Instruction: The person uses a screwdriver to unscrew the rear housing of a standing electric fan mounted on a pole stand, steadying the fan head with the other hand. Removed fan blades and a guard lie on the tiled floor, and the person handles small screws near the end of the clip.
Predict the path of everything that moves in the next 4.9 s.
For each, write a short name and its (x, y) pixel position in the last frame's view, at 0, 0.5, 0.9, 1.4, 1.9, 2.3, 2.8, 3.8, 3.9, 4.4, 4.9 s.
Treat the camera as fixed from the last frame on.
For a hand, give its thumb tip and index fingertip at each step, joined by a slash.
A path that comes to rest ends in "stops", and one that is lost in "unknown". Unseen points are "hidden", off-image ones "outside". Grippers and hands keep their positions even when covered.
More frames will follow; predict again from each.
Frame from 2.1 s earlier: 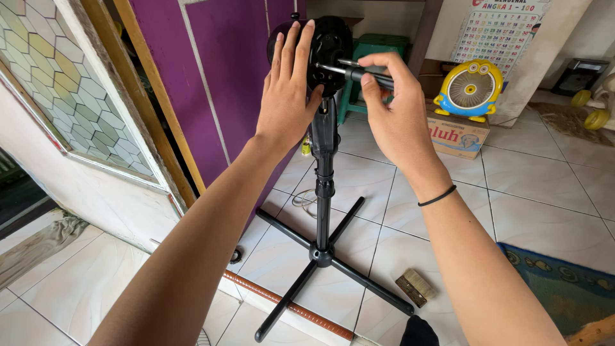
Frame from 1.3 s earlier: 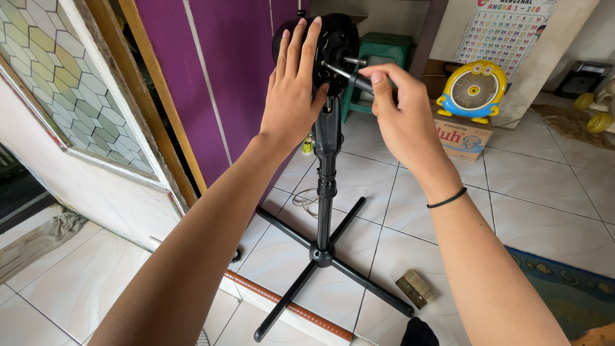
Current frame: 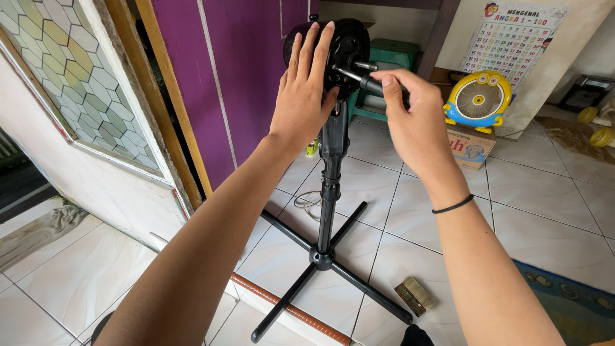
right hand: (381, 77)/(372, 79) (383, 69)/(374, 67) (384, 78)/(376, 60) (383, 78)/(387, 61) (388, 77)/(385, 62) (391, 78)/(385, 60) (383, 86)/(377, 67) (379, 77)/(379, 61) (384, 78)/(378, 68) stops

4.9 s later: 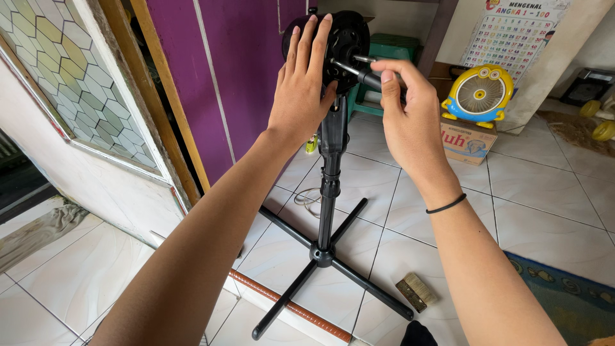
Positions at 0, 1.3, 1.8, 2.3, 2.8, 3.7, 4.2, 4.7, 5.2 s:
left hand: (329, 84)/(327, 21) (328, 70)/(317, 19) stops

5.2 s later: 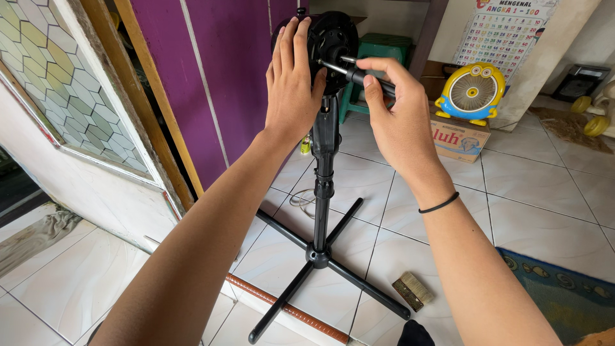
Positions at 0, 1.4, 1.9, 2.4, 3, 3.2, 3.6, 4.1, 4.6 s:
left hand: (318, 72)/(305, 23) (321, 110)/(301, 70) (319, 113)/(301, 72) (321, 111)/(301, 70) (332, 79)/(292, 9) (327, 77)/(305, 11) (326, 75)/(307, 16) stops

